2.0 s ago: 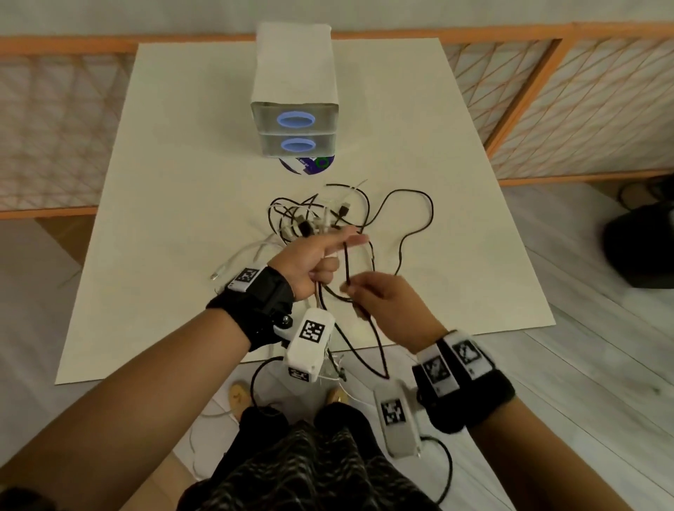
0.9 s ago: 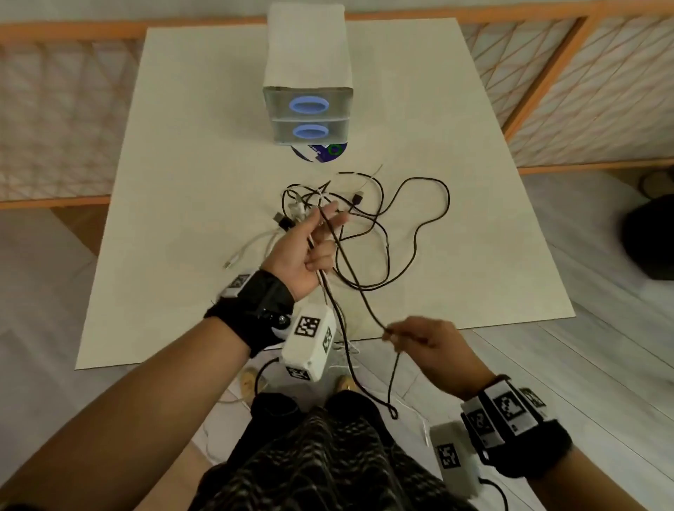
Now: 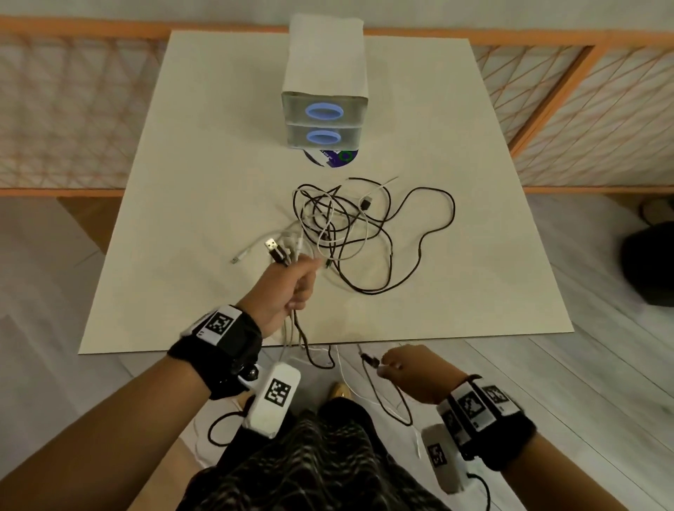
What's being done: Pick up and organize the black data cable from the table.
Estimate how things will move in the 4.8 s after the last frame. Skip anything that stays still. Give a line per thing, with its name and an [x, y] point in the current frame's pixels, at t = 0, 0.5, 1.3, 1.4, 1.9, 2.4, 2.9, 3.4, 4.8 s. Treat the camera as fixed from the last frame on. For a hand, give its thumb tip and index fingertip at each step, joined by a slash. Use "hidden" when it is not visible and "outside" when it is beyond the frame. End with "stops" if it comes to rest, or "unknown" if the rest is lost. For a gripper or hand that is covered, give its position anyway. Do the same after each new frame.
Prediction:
bundle of black and white data cables: [293, 269] [296, 259] [327, 236] [336, 240] [354, 242] [335, 225] [349, 227] [289, 217] [351, 242]
left hand: [316, 259]/[300, 275] [300, 241]/[313, 276] [317, 240]/[315, 250] [329, 243]/[324, 255] [356, 248]/[346, 252] [349, 221]/[346, 230] [362, 224]/[358, 249] [301, 192]/[311, 224] [376, 216]/[398, 233]
right hand: [378, 367]/[388, 375] [319, 254]/[312, 259] [362, 244]/[361, 244] [366, 244]/[366, 245] [377, 245]/[377, 255] [397, 211]/[399, 186] [362, 218]/[356, 222] [408, 198]/[406, 200] [400, 296]/[382, 302]

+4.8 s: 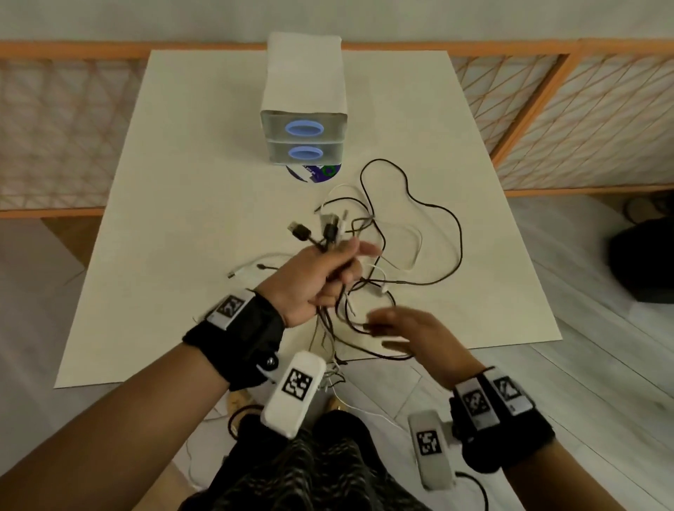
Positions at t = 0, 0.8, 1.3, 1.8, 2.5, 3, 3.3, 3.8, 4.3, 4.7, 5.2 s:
bundle of black and white data cables: [331, 263] [336, 313] [311, 301] [306, 332] [358, 295] [336, 313] [309, 300] [343, 308] [348, 308] [331, 293] [349, 351]
long black data cable: [405, 219] [405, 219] [405, 219] [405, 219] [405, 219] [405, 219] [405, 219] [388, 217] [376, 219] [378, 243] [382, 267]
left hand: [354, 237]/[378, 253] [357, 301]/[377, 317] [324, 269]/[349, 279] [334, 313]/[330, 342] [393, 274]/[392, 299] [358, 282]/[354, 308] [322, 256]/[324, 278] [370, 280]/[384, 292] [367, 275]/[376, 295] [343, 241]/[375, 254] [375, 339]/[383, 364]
right hand: [384, 314]/[366, 321] [379, 331]/[364, 331] [363, 340]/[358, 348] [388, 295]/[399, 288] [373, 316]/[372, 313] [376, 293]/[373, 292] [344, 336]/[353, 361] [372, 299]/[387, 326] [388, 270]/[382, 275] [367, 341]/[365, 362] [406, 244]/[386, 244]

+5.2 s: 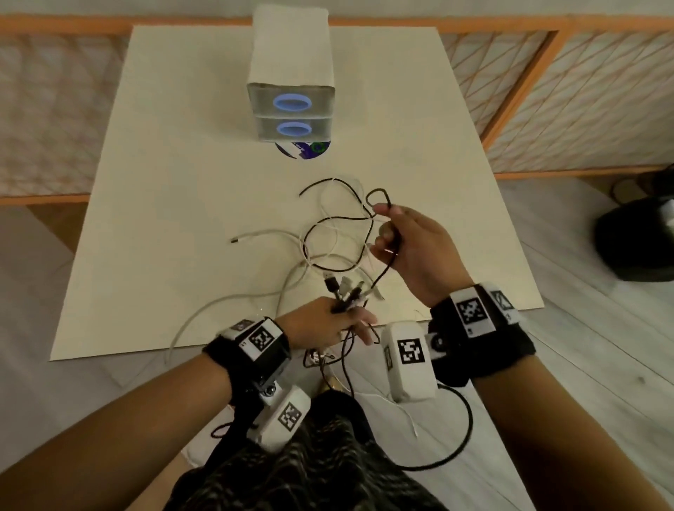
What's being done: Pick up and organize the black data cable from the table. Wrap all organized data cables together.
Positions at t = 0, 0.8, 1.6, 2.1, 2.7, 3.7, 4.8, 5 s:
bundle of black and white data cables: [339, 316] [342, 300] [332, 269] [324, 282] [299, 306] [299, 277] [260, 277] [258, 292]
long black data cable: [369, 232] [358, 234] [350, 271] [380, 284] [364, 343] hidden hidden hidden
thin white data cable: [342, 227] [342, 227] [342, 227] [342, 227] [342, 227] [305, 245] [277, 297] [273, 338]
left hand: [364, 304]/[372, 328] [368, 275]/[385, 291] [341, 230]/[355, 243] [333, 243]/[361, 249] [320, 280]/[321, 300] [330, 248]/[329, 263] [237, 213]/[251, 232] [262, 233]/[244, 252]
right hand: [391, 209]/[372, 209] [369, 255]/[362, 247] [428, 332]/[420, 330] [386, 299]/[379, 306] [391, 348]/[390, 351] [323, 259]/[317, 257] [326, 329]/[314, 328] [336, 376]/[319, 375]

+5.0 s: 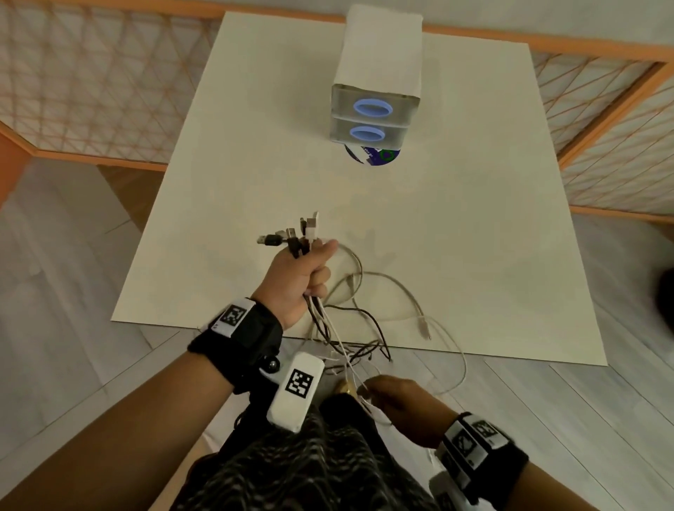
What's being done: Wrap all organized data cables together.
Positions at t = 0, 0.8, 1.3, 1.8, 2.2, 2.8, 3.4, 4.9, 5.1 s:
bundle of black and white data cables: [314, 295] [281, 301] [361, 273] [371, 275] [383, 268] [398, 273] [390, 266] [390, 259] [391, 255]
left hand: [331, 239]/[314, 256] [281, 238]/[279, 264] [389, 210]/[378, 245] [402, 185]/[389, 223] [390, 167]/[384, 204] [398, 197]/[403, 231] [371, 115]/[378, 144] [372, 295]/[369, 322] [416, 232]/[421, 263]
right hand: [374, 394]/[357, 388] [371, 266]/[374, 270] [379, 299]/[383, 293] [382, 381]/[381, 384] [356, 327]/[357, 310] [387, 299]/[384, 305] [402, 417]/[418, 362] [423, 314]/[416, 323] [395, 300]/[390, 296]

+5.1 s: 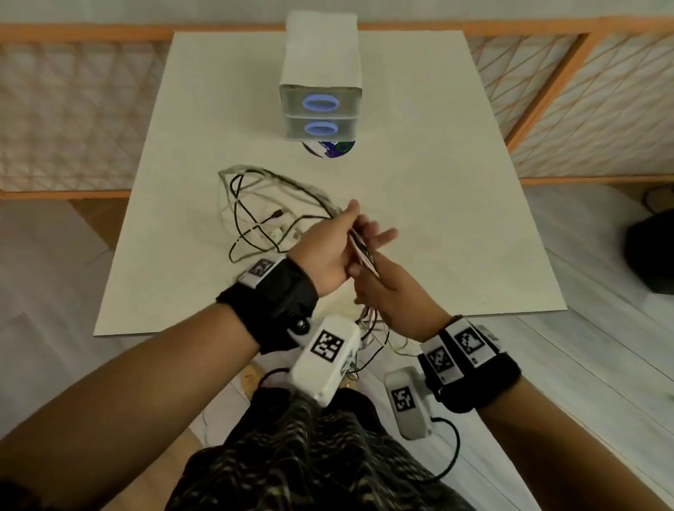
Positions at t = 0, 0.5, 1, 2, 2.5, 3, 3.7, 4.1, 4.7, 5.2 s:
bundle of black and white data cables: [342, 227] [337, 215] [347, 237] [364, 261] [358, 252] [359, 248] [367, 245] [375, 249] [336, 252] [335, 260]
left hand: [362, 202]/[368, 228] [326, 131]/[326, 157] [383, 293]/[372, 316] [373, 276]/[372, 290] [368, 242]/[385, 219] [366, 222]/[389, 218] [395, 260]/[386, 258] [397, 262]/[390, 275] [362, 230]/[367, 256] [361, 238]/[357, 269]
right hand: [353, 268]/[347, 263] [358, 378]/[354, 349] [329, 240]/[332, 257] [362, 223]/[346, 237] [351, 221]/[340, 237] [357, 222]/[329, 220] [384, 193]/[380, 181] [390, 184]/[361, 195] [376, 188]/[357, 169] [357, 251]/[356, 248]

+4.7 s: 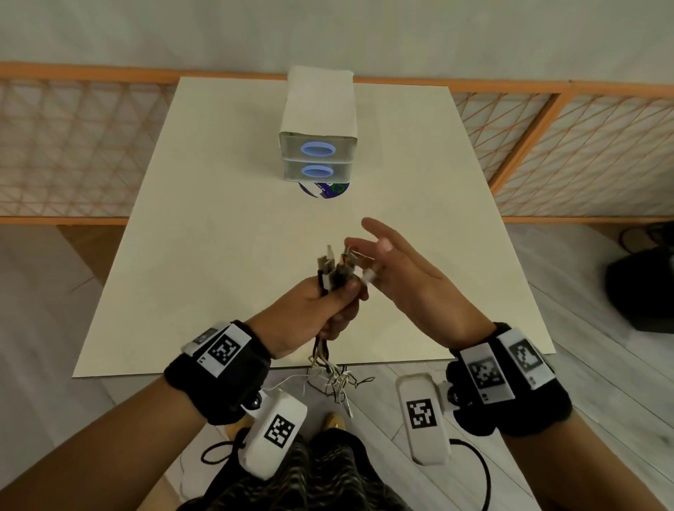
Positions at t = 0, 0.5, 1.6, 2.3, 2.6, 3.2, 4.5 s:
bundle of black and white data cables: [332, 300] [331, 309] [350, 301] [320, 267] [343, 299] [329, 281] [311, 288]
left hand: [358, 279]/[362, 305] [357, 288]/[353, 318] [376, 300]/[359, 323] [314, 183]/[313, 205] [309, 239]/[273, 236] [332, 229]/[354, 244] [321, 283]/[302, 198]
right hand: [373, 242]/[354, 221] [353, 300]/[352, 296] [348, 263]/[332, 251] [331, 311]/[326, 302] [355, 287]/[344, 299] [319, 271]/[339, 246] [325, 294]/[337, 311]

